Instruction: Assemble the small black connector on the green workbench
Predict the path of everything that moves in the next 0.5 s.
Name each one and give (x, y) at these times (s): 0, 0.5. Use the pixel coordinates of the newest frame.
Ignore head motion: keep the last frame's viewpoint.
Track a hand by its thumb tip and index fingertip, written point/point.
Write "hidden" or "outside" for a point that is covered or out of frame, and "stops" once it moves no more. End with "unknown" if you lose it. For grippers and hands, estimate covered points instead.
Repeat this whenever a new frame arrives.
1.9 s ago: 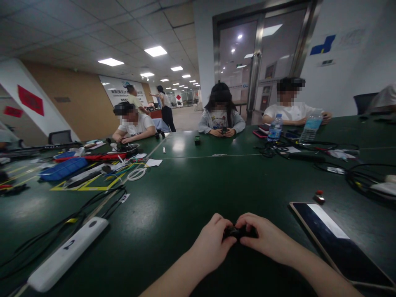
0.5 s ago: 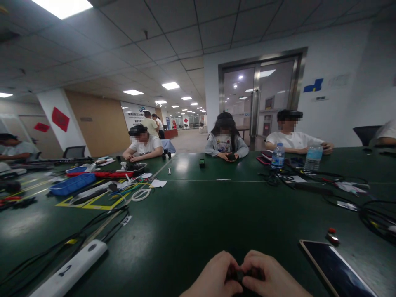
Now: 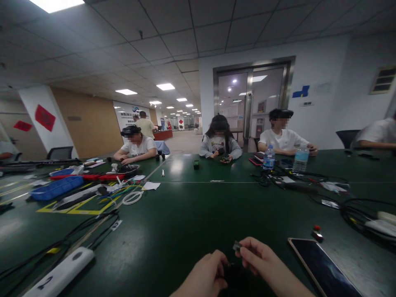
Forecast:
small black connector body: (231, 272) (223, 269)
small silver metal insert: (237, 246) (244, 234)
left hand: (222, 287)/(226, 271) (224, 289)/(224, 263)
right hand: (239, 248)/(235, 253) (246, 238)/(241, 234)

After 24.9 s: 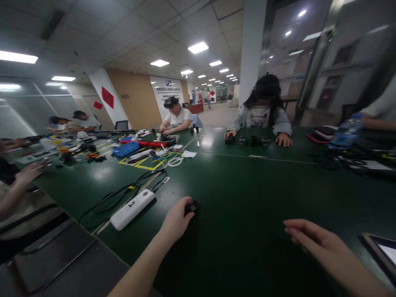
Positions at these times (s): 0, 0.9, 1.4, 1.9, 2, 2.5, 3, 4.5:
small black connector body: (192, 207) (279, 245) (278, 243) (276, 242) (276, 241) (281, 238) (278, 238) (182, 207)
small silver metal insert: hidden hidden (311, 214) (315, 214) (301, 219) (281, 230) (282, 235) (181, 201)
left hand: (193, 215)/(194, 201) (279, 258)/(283, 233) (275, 255)/(280, 226) (273, 251)/(278, 227) (272, 251)/(278, 227) (280, 238)/(284, 233) (284, 248)/(283, 238) (182, 202)/(181, 199)
right hand: (294, 234)/(285, 227) (293, 257)/(280, 250) (316, 222)/(307, 212) (321, 219)/(313, 211) (308, 225)/(297, 214) (288, 240)/(280, 233) (286, 242)/(280, 235) unknown

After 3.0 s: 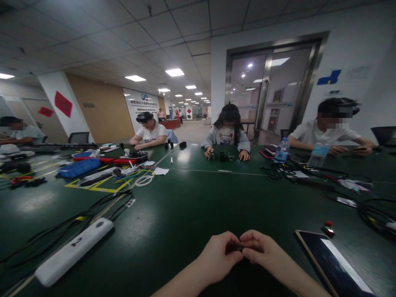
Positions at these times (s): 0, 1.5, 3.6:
small black connector body: (238, 248) (147, 234) (146, 230)
small silver metal insert: (240, 244) (146, 226) hidden
left hand: (242, 257)/(242, 247) (146, 227)/(146, 224) (141, 235)/(142, 233)

